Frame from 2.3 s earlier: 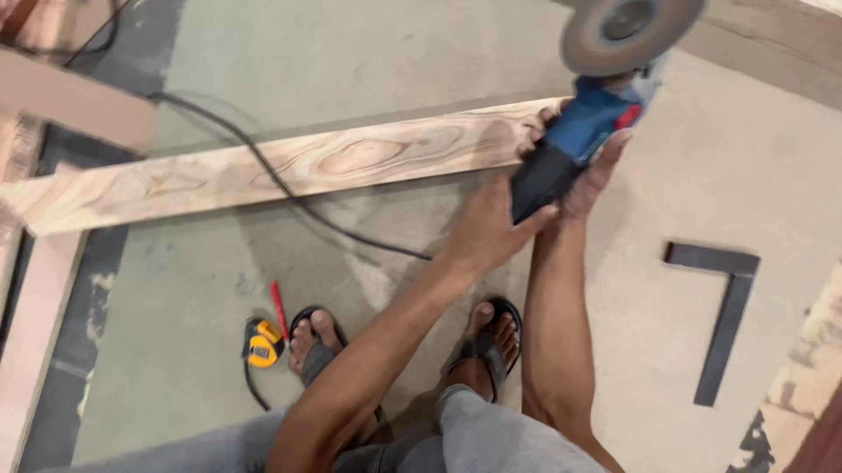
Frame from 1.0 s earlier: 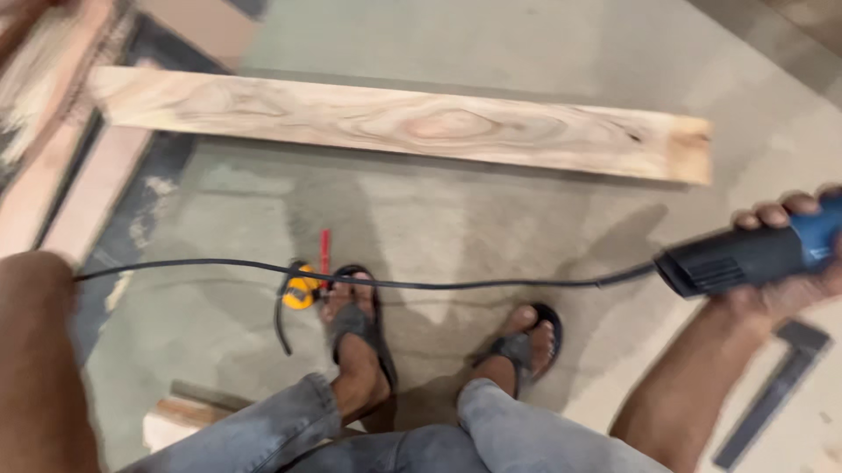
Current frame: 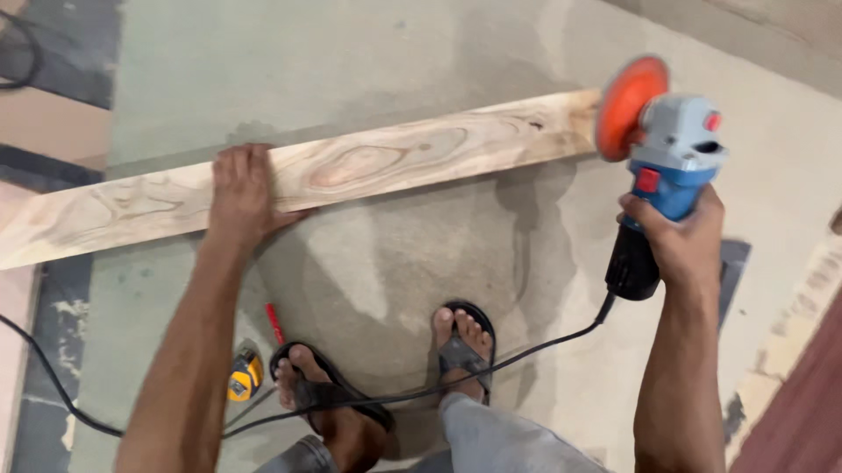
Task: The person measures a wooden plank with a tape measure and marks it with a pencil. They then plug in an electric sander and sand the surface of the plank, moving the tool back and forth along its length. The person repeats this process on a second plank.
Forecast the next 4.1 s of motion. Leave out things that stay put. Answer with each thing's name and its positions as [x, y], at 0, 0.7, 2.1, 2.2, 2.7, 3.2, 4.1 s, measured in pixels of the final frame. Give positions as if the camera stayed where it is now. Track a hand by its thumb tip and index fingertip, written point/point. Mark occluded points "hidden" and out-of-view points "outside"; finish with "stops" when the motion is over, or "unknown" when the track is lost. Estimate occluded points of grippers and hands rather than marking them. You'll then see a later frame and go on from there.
blue corded electric sander with orange disc: [668, 181] [595, 153] [505, 162] [554, 155] [673, 136] [515, 179] [636, 174]
long pale wooden plank: [303, 175] [402, 154] [417, 144] [419, 139] [442, 138] [323, 181] [334, 195]
left hand: [315, 215]/[267, 144] [345, 145]/[329, 120] [399, 155]/[368, 106] [419, 178]/[383, 103] [419, 182]/[405, 90] [348, 212]/[323, 135] [398, 173]/[394, 145]
right hand: [630, 202]/[655, 174] [576, 188]/[619, 149] [509, 202]/[537, 164] [546, 192]/[576, 152] [644, 173]/[680, 132] [508, 214]/[544, 175] [607, 198]/[644, 174]

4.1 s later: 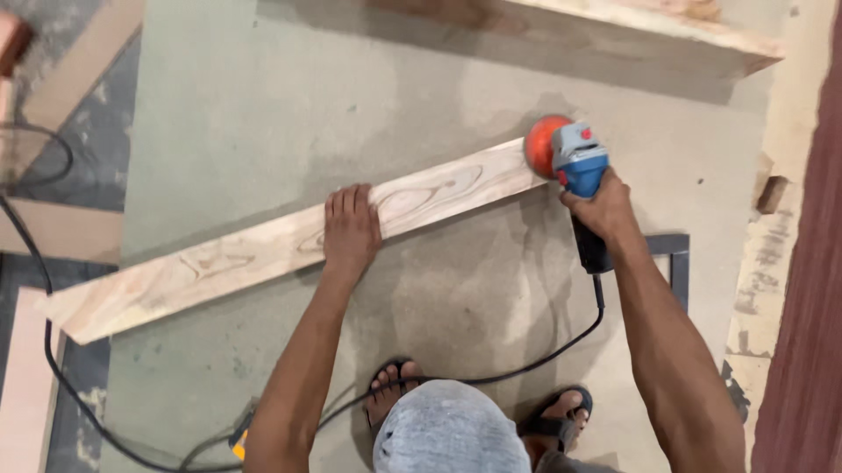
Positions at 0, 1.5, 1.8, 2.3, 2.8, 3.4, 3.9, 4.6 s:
blue corded electric sander with orange disc: [580, 171] [604, 212] [546, 206] [582, 183] [592, 192] [553, 178] [569, 185] [462, 197]
long pale wooden plank: [322, 234] [328, 220] [331, 219] [340, 218] [340, 219] [318, 219] [331, 217] [445, 169]
left hand: [374, 207]/[366, 183] [335, 211]/[336, 189] [401, 195]/[399, 168] [417, 193]/[413, 169] [417, 191]/[413, 167] [359, 236]/[321, 181] [311, 261]/[287, 205] [301, 263]/[258, 193]
right hand: [561, 195]/[588, 170] [583, 233]/[611, 217] [538, 233]/[563, 207] [569, 204]/[594, 188] [574, 214]/[601, 198] [541, 202]/[568, 177] [555, 211]/[583, 185] [462, 225]/[480, 186]

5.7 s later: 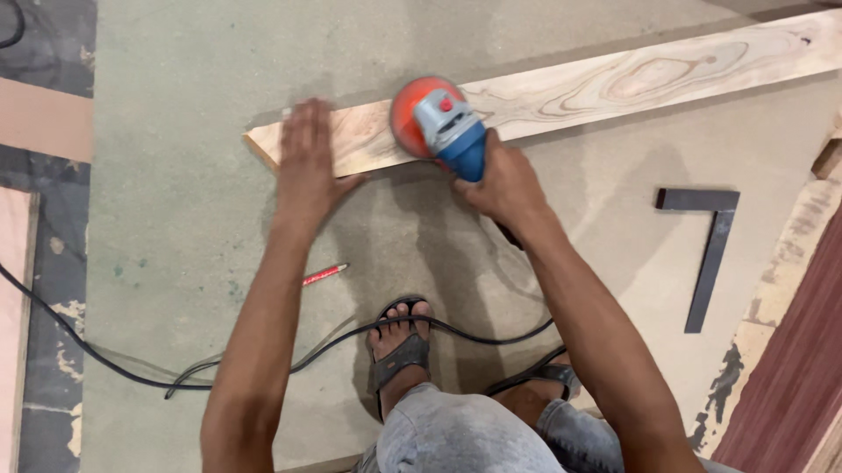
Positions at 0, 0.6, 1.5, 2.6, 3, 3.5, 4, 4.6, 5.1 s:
blue corded electric sander with orange disc: [459, 145] [621, 125] [320, 143] [407, 167] [382, 142] [430, 123] [648, 107] [636, 96] [493, 137]
long pale wooden plank: [553, 97] [544, 93] [544, 93] [544, 93] [544, 93] [544, 93] [541, 83] [542, 102] [539, 84]
left hand: [364, 180]/[320, 100] [293, 190]/[245, 146] [253, 199]/[227, 156] [259, 195]/[244, 159] [248, 193]/[216, 161] [242, 167]/[200, 142] [356, 173]/[327, 98] [366, 148]/[341, 121] [289, 159]/[233, 111]
right hand: [462, 183]/[490, 143] [590, 153]/[621, 132] [331, 183]/[348, 139] [408, 205]/[434, 156] [386, 180]/[410, 138] [421, 162]/[447, 117] [612, 125]/[628, 111] [599, 123]/[623, 87] [478, 177]/[514, 145]

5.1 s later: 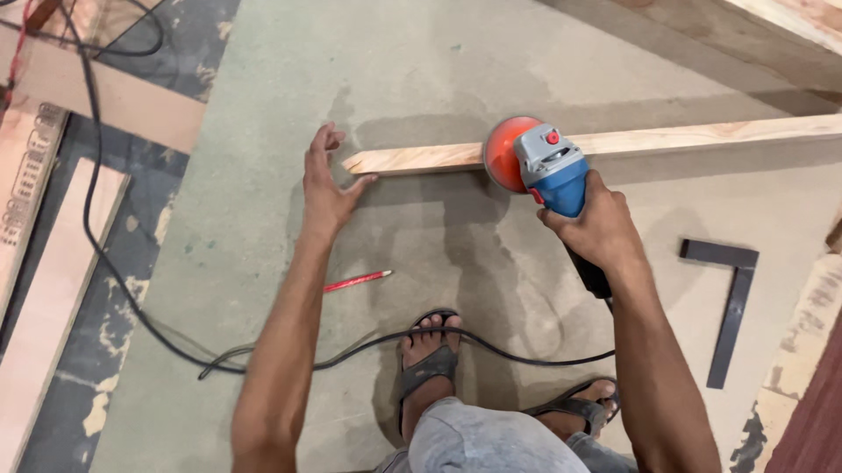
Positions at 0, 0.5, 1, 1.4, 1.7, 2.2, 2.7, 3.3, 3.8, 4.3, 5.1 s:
blue corded electric sander with orange disc: [560, 184] [433, 174] [540, 185] [641, 184] [579, 191] [643, 192] [602, 187] [430, 183] [621, 186] [587, 192] [614, 198]
long pale wooden plank: [618, 142] [598, 139] [612, 139] [616, 144] [636, 142] [644, 138] [561, 150] [487, 148] [484, 151] [475, 157] [389, 178]
left hand: [376, 178]/[343, 130] [381, 172]/[379, 147] [377, 174]/[371, 144] [372, 174]/[356, 133] [380, 169]/[373, 141] [475, 168]/[480, 120] [394, 179]/[385, 156] [313, 183]/[306, 157] [402, 177]/[403, 150] [418, 179]/[409, 152] [458, 188]/[453, 161]
right hand: [544, 215]/[577, 194] [434, 214]/[460, 172] [525, 222]/[556, 187] [610, 215]/[643, 192] [561, 222]/[592, 188] [620, 220]/[653, 195] [584, 218]/[615, 190] [440, 219]/[462, 182] [597, 217]/[630, 189] [567, 222]/[598, 184] [592, 228]/[626, 201]

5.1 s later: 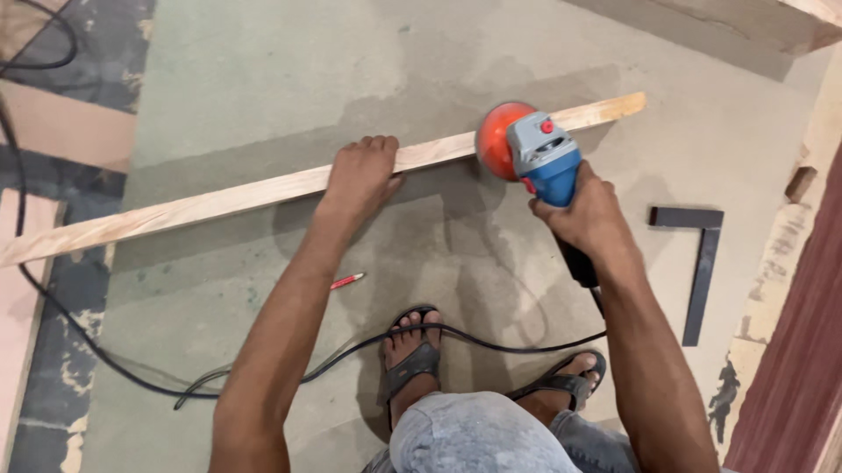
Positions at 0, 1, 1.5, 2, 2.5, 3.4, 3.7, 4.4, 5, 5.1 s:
blue corded electric sander with orange disc: [553, 171] [485, 200] [648, 182] [554, 203] [681, 171] [628, 167] [547, 161] [552, 158] [522, 178] [491, 188]
long pale wooden plank: [322, 180] [312, 191] [344, 180] [337, 188] [338, 183] [419, 139] [418, 145] [419, 142] [388, 152] [373, 155]
left hand: [400, 180]/[389, 153] [383, 190]/[367, 164] [438, 178]/[427, 155] [433, 182]/[418, 160] [408, 184]/[410, 137] [433, 182]/[424, 127] [354, 194]/[316, 120] [436, 183]/[405, 110] [419, 189]/[394, 117] [400, 193]/[373, 122]
right hand: [534, 204]/[566, 172] [484, 235]/[511, 203] [625, 209]/[657, 184] [551, 233]/[581, 197] [653, 194]/[672, 179] [600, 195]/[627, 174] [531, 188]/[561, 161] [538, 183]/[570, 155] [514, 207]/[540, 173] [486, 219]/[513, 184]

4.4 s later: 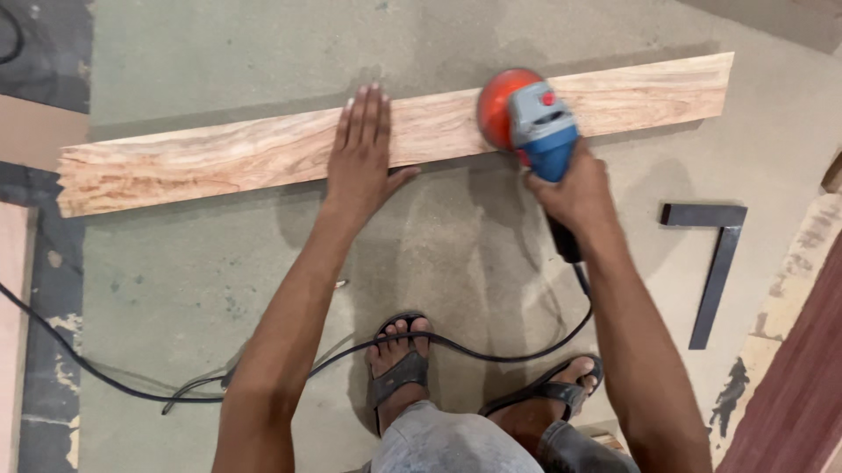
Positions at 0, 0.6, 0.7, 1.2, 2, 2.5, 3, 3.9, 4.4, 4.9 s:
blue corded electric sander with orange disc: [547, 147] [514, 170] [480, 183] [500, 171] [583, 160] [618, 185] [470, 179] [639, 197] [533, 150] [357, 146]
long pale wooden plank: [401, 131] [367, 144] [351, 148] [256, 180] [309, 167] [315, 165] [271, 156] [324, 162] [279, 169] [278, 150]
left hand: [421, 176]/[384, 97] [403, 183]/[371, 106] [383, 188]/[348, 112] [336, 206]/[296, 137] [429, 191]/[421, 147] [449, 180]/[458, 140] [303, 193]/[289, 157] [459, 190]/[466, 151] [371, 189]/[355, 144] [285, 189]/[233, 133]
right hand: [531, 176]/[567, 144] [504, 203]/[534, 164] [474, 218]/[504, 177] [484, 207]/[518, 176] [562, 187]/[592, 168] [588, 207]/[621, 194] [463, 215]/[493, 179] [612, 218]/[638, 202] [520, 182]/[552, 157] [366, 183]/[388, 146]

